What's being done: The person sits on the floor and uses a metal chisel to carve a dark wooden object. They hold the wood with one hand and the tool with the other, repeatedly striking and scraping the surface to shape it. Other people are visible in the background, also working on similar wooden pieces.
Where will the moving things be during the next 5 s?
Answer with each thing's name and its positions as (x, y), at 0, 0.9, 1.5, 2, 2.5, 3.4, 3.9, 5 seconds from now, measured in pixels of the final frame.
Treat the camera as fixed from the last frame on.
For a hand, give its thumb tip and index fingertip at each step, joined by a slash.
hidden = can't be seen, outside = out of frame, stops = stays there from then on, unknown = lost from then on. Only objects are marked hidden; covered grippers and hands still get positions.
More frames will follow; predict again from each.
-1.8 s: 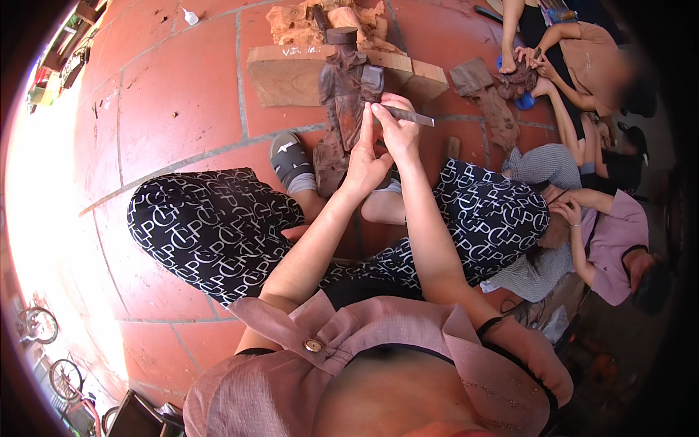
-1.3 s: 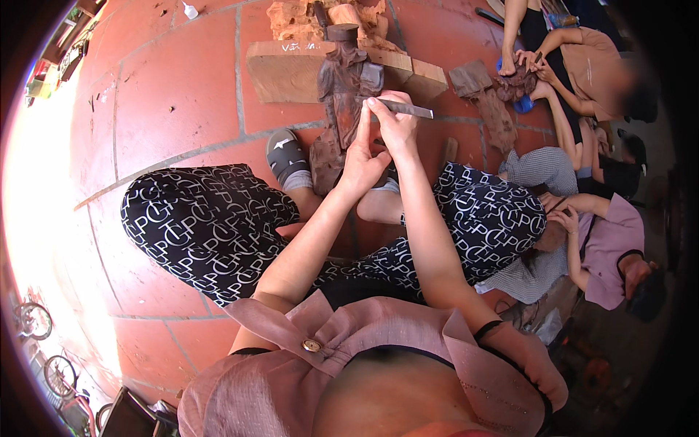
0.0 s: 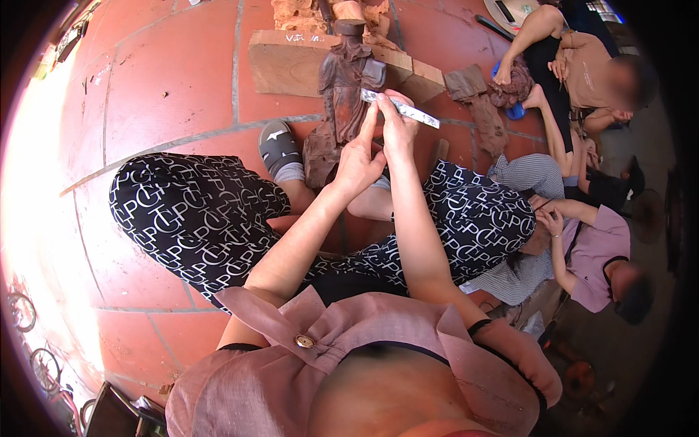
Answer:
flat metal chisel: (401, 108) (403, 107) (387, 114) (381, 107) (390, 118) (379, 104) (396, 122) (442, 210)
left hand: (382, 154)/(371, 102) (373, 146)/(375, 129) (367, 141)/(371, 126) (366, 142)/(370, 126) (363, 142)/(369, 130) (363, 140)/(368, 127) (361, 137)/(364, 119) (344, 103)/(302, 83)
right hand: (380, 97)/(380, 99) (390, 98)/(392, 102) (376, 103)/(379, 99) (373, 99)/(370, 99) (380, 102)/(378, 98) (372, 94)/(369, 91) (388, 107)/(382, 106) (423, 202)/(428, 192)

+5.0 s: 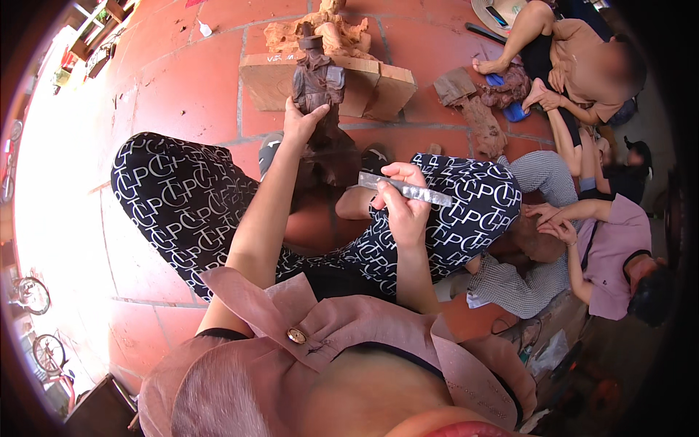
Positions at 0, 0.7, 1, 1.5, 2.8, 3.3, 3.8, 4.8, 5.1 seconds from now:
dark wooden statue: (323, 109) (331, 102) (327, 98) (343, 106) stops
flat metal chisel: (405, 189) (373, 182) (355, 171) (372, 126) (399, 54) (392, 55) (389, 51) stops
left hand: (328, 110)/(296, 98) (325, 100)/(318, 96) (325, 94)/(327, 96) (344, 92)/(347, 94) (357, 119)/(333, 108) stops
right hand: (385, 182)/(388, 171) (369, 176)/(359, 164) (346, 169)/(343, 159) (374, 128)/(373, 119) (367, 66)/(373, 69) stops

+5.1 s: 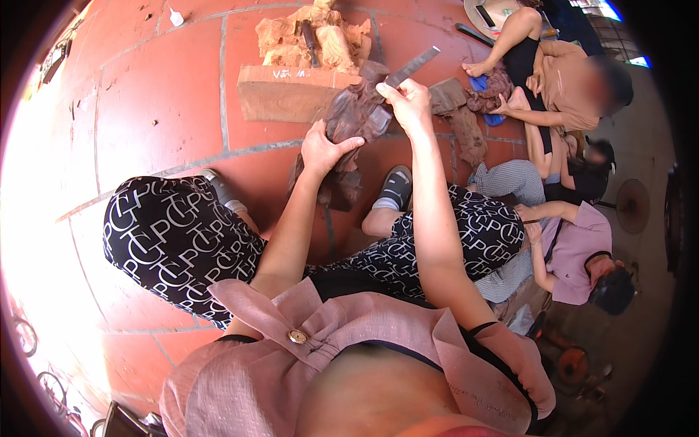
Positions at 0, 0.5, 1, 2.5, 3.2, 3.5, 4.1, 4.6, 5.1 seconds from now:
flat metal chisel: (408, 70) (411, 75) (406, 73) (413, 77) (413, 78) (416, 79) (420, 80) (411, 72) (416, 77)
right hand: (379, 88)/(386, 90) (376, 89)/(381, 90) (374, 90)/(380, 92) (380, 90)/(384, 90) (381, 90)/(387, 92) (383, 88)/(388, 89) (383, 83)/(393, 66) (382, 85)/(385, 72) (380, 87)/(387, 70)

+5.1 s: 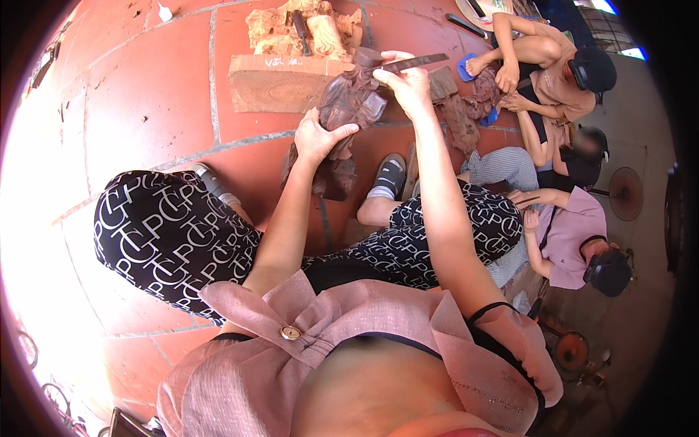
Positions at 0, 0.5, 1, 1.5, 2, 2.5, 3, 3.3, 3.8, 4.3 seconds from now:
flat metal chisel: (412, 63) (407, 60) (401, 61) (407, 61) (392, 77) (389, 76) (391, 75) (388, 75) (393, 70) (393, 69)
right hand: (375, 73)/(382, 57) (374, 73)/(380, 56) (372, 75)/(378, 59) (375, 62)/(379, 64) (369, 76)/(375, 76) stops

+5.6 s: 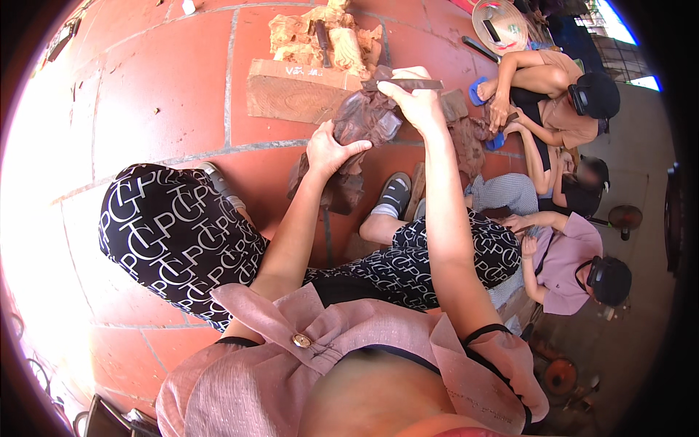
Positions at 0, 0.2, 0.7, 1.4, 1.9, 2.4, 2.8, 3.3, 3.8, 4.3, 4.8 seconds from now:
flat metal chisel: (405, 85) (408, 83) (408, 78) (492, 67) (532, 194) (497, 209) (428, 205) (326, 161) (353, 158) (361, 154) (360, 148)
left hand: (369, 146)/(338, 127) (369, 145)/(339, 127) (369, 146)/(337, 127) (369, 146)/(337, 126) (345, 143)/(320, 123) (370, 120)/(323, 98) (358, 158)/(339, 137) (324, 143)/(336, 148) (358, 172)/(362, 177) (359, 163)/(366, 159) (362, 162)/(368, 159)
right hand: (384, 86)/(394, 76) (384, 87)/(394, 80) (382, 88)/(388, 80) (468, 65)/(467, 67) (514, 183)/(512, 182) (484, 200)/(482, 199) (422, 197)/(415, 194) (366, 189)/(372, 161) (359, 146)/(349, 149) stops

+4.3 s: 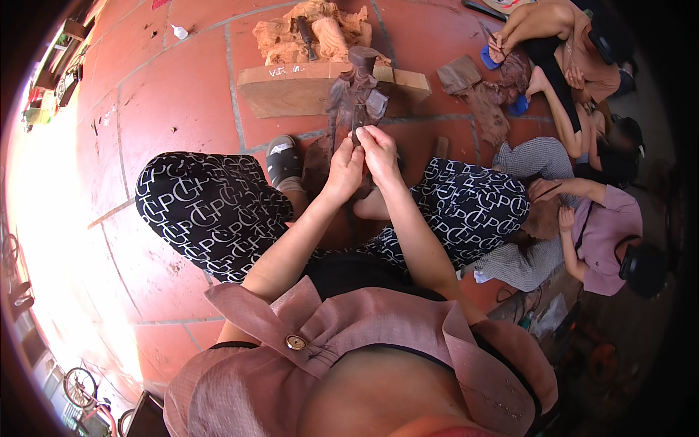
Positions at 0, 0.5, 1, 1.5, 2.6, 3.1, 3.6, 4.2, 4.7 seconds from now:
left hand: (357, 143)/(365, 138) (360, 141)/(366, 138) (363, 148)/(369, 145) (362, 147)/(370, 146) (362, 145)/(371, 146) (363, 145)/(372, 145) (365, 140)/(376, 141) stops

